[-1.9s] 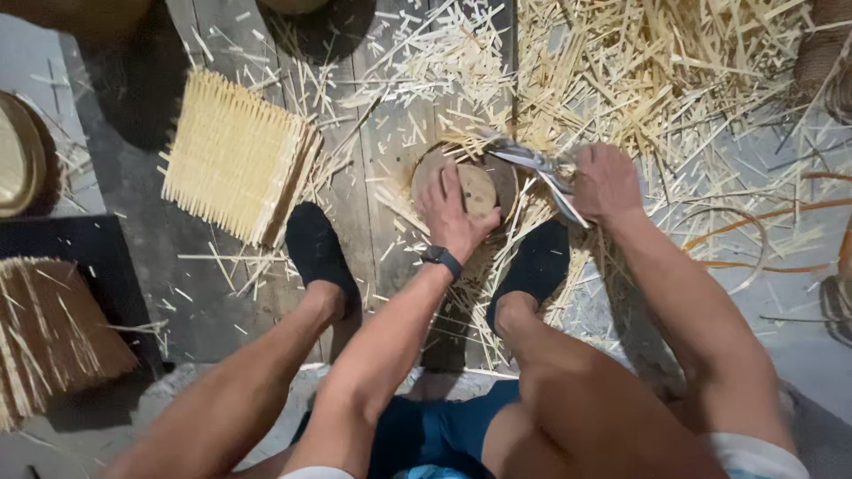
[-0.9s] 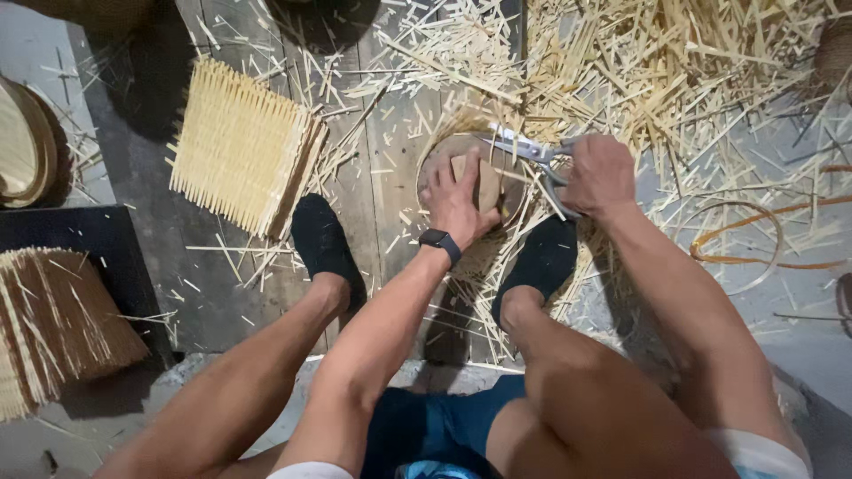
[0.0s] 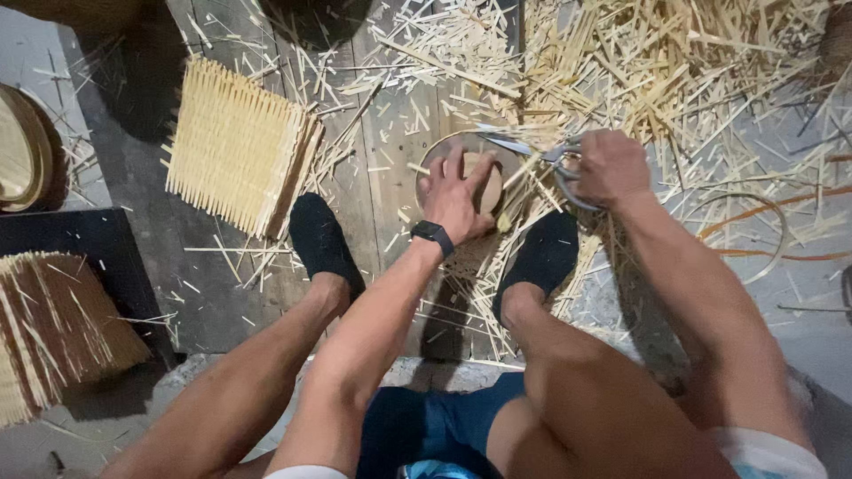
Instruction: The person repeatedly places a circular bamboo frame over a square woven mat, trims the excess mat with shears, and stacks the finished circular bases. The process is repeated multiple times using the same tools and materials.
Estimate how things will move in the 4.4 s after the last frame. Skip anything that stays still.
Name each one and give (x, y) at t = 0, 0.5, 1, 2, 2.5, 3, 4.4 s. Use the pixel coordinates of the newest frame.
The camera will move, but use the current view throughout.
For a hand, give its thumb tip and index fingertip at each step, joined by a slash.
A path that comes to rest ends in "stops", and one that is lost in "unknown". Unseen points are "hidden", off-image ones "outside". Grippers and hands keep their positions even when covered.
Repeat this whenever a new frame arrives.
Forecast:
large metal shears: (549, 157) (547, 152) (651, 114) stops
round wooden mold with knob: (470, 182) (469, 186) (475, 189) (481, 196) (484, 180) (474, 174) (631, 199)
round woven bamboo tray: (470, 182) (469, 186) (475, 189) (481, 196) (484, 181) (471, 173) (444, 166)
left hand: (486, 223)/(493, 153) (468, 229)/(503, 171) (473, 152)/(451, 128) (438, 192)/(433, 192) (450, 214)/(457, 212) (441, 211)/(441, 200) (396, 215)/(418, 200)
right hand: (567, 168)/(589, 155) (570, 163)/(585, 157) (554, 174)/(564, 158) (529, 196)/(533, 197) (523, 207)/(522, 210) (524, 198)/(545, 186) (598, 213)/(666, 176)

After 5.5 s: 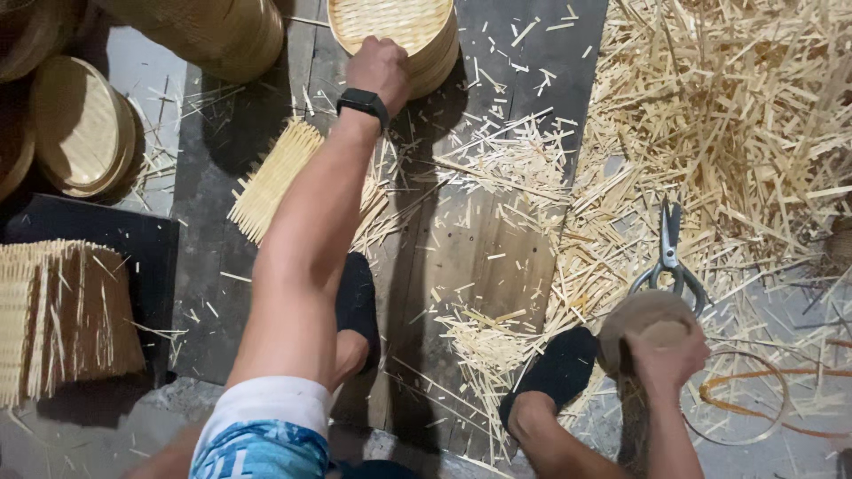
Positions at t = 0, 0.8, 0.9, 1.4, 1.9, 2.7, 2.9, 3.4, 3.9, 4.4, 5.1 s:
round wooden mold with knob: (648, 333) (496, 254) (497, 257) (497, 257) hidden hidden hidden hidden hidden hidden hidden
round woven bamboo tray: (390, 13) (411, 22) stops
woven bamboo mat: (286, 184) (303, 186) (304, 184) (394, 193) (504, 264) (506, 251) (517, 255) stops
thin bamboo hoop: (729, 397) (729, 397) (729, 397) (729, 397) (729, 397) (729, 397) (768, 379) (739, 293) (570, 265) (513, 269) (507, 267)
left hand: (394, 68)/(404, 61) (327, 218)/(310, 189) (336, 231)/(315, 212) (406, 243)/(411, 243) (445, 265)/(439, 255) (450, 252)/(442, 246) (444, 232)/(421, 217) (584, 203)/(608, 227) (479, 199)/(452, 233) (454, 212)/(458, 215) (458, 243)/(454, 234)
right hand: (623, 328)/(683, 312) (539, 290)/(535, 288) (540, 293)/(536, 294) (556, 283)/(544, 286) (547, 288)/(560, 294) (692, 331)/(711, 334) (704, 381)/(710, 384) (689, 391)/(685, 383) (657, 241)/(634, 287) (595, 260)/(594, 252) (568, 268)/(575, 262)

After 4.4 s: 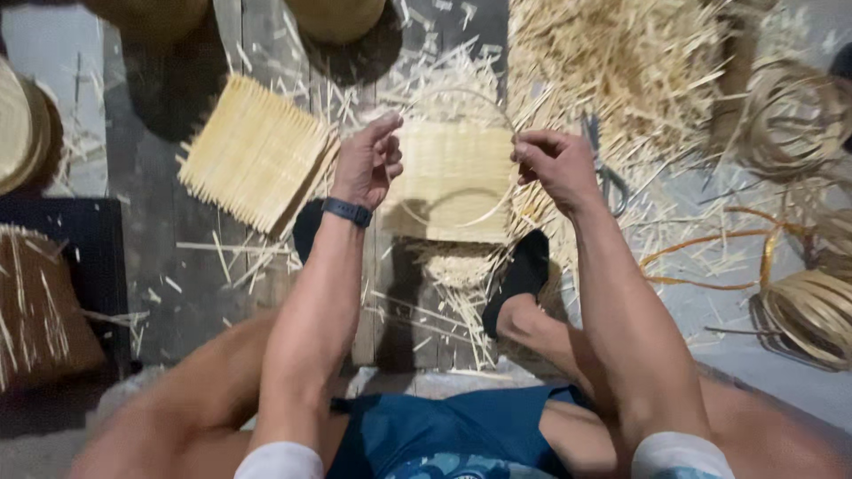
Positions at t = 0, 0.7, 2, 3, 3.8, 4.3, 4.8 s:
large metal shears: (599, 166) (599, 166) (599, 166) (599, 166) (584, 177) (541, 210) (520, 186)
round wooden mold with knob: hidden hidden hidden hidden (444, 185) (454, 194) (460, 199)
thin bamboo hoop: (453, 157) (446, 186) (456, 198) (447, 196) hidden hidden hidden
left hand: (390, 123)/(394, 129) (397, 177)/(392, 169) (443, 142)/(443, 134) (454, 165)/(443, 148) (484, 192)/(444, 147) (490, 213)/(456, 159) (482, 224)/(465, 165)
right hand: (519, 149)/(517, 145) (498, 179)/(503, 174) (423, 247)/(428, 197) (520, 117)/(511, 122) (575, 216)/(600, 189) (542, 227)/(560, 207) (528, 201)/(544, 184)

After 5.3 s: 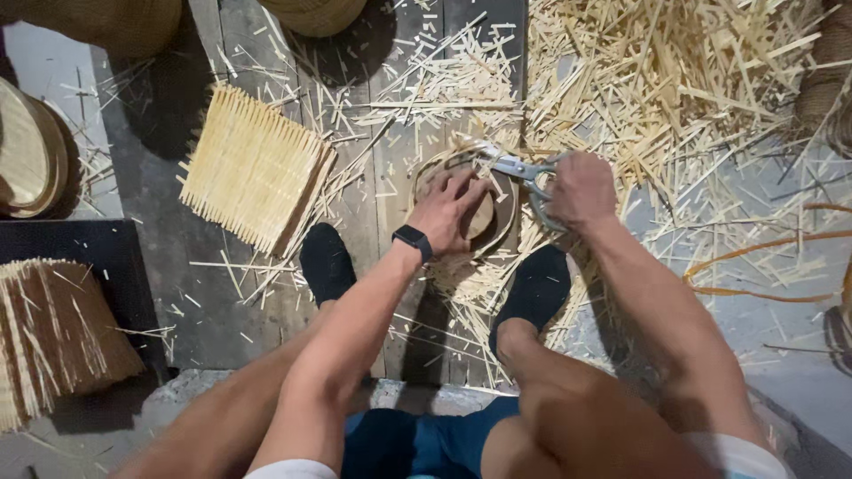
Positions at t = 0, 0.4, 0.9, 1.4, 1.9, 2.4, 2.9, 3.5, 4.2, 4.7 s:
large metal shears: (527, 173) (529, 172) (540, 174) (537, 175) (525, 174) (532, 179) (541, 180) (623, 155) (624, 145) (624, 145)
round wooden mold with knob: (465, 202) (461, 198) (460, 203) (460, 201) (461, 204) (455, 202) (456, 202) (465, 208) (476, 218) (473, 207)
woven bamboo mat: (465, 201) (460, 198) (459, 201) (460, 201) (460, 204) (455, 202) (456, 202) (466, 208) (477, 217) (473, 207)
left hand: (470, 247)/(486, 178) (482, 231)/(469, 166) (482, 239)/(465, 168) (483, 229)/(480, 176) (481, 235)/(479, 172) (484, 230)/(474, 167) (473, 242)/(488, 183) (465, 170)/(449, 147) (482, 155)/(472, 150) (428, 200)/(417, 199)
right hand: (559, 179)/(574, 175) (549, 187)/(569, 173) (556, 184)/(576, 170) (544, 197)/(576, 175) (538, 197)/(569, 174) (548, 196)/(566, 179) (566, 206)/(574, 189) (603, 191)/(642, 180) (521, 205)/(524, 214) (516, 220)/(519, 221)

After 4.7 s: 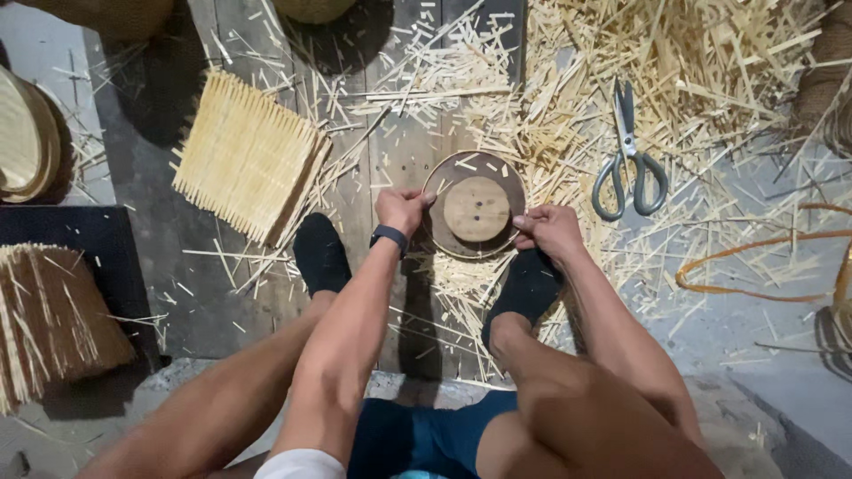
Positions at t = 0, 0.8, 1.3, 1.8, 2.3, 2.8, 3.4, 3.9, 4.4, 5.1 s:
round wooden mold with knob: (474, 205) (497, 208) (566, 202) (616, 210) (619, 203) (620, 197) (460, 162) (461, 154) hidden hidden
woven bamboo mat: (474, 205) (482, 192) (439, 177) (448, 148) outside outside outside stops
thin bamboo hoop: (474, 205) (481, 192) (439, 177) (447, 148) outside outside outside stops
woven bamboo mat: (246, 157) (246, 157) (246, 157) (246, 157) (246, 157) (246, 157) (246, 157) (211, 121) (447, 187) (338, 147)
left hand: (429, 197)/(418, 195) (452, 220)/(446, 200) (384, 144)/(389, 173) (445, 221)/(454, 195) outside outside (391, 137)/(387, 132) (268, 143)/(268, 138) (437, 239)/(458, 223) (289, 180)/(286, 179)
right hand: (517, 219)/(520, 220) (496, 230)/(520, 194) (585, 218)/(583, 187) (588, 225)/(650, 185) (588, 221)/(650, 178) (593, 208)/(659, 164) (504, 179)/(502, 167) (533, 189)/(523, 192) (520, 189)/(514, 184) (517, 189)/(520, 191)

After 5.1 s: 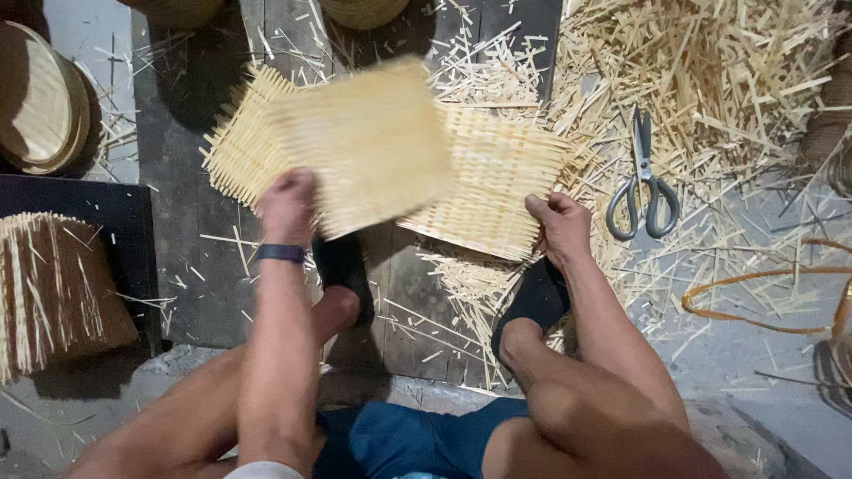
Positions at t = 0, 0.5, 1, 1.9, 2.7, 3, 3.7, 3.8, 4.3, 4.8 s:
woven bamboo mat: (362, 146) (280, 197) stops
woven bamboo mat: (486, 182) (470, 178) (471, 184) stops
bundle of bamboo hoops: hidden hidden hidden outside (694, 305) (686, 328) stops
thin bamboo hoop: hidden hidden hidden hidden hidden (812, 234) (515, 408) (513, 397) (476, 219) (465, 240)
left hand: (312, 173)/(308, 173) (408, 178)/(359, 146) (417, 192)/(413, 184) (379, 167)/(365, 148) (351, 143)/(319, 118) (604, 274)/(624, 238) (470, 228)/(496, 313) (470, 209)/(465, 286) (354, 183)/(389, 198) (398, 172)/(379, 201)
right hand: (530, 201)/(533, 203) (515, 195)/(532, 193) (519, 196)/(536, 189) (839, 379)/outside (727, 282)/(726, 276) (851, 286)/(775, 254) (484, 326)/(494, 313) (477, 315)/(483, 309) (625, 231)/(566, 233) (574, 211)/(564, 264)

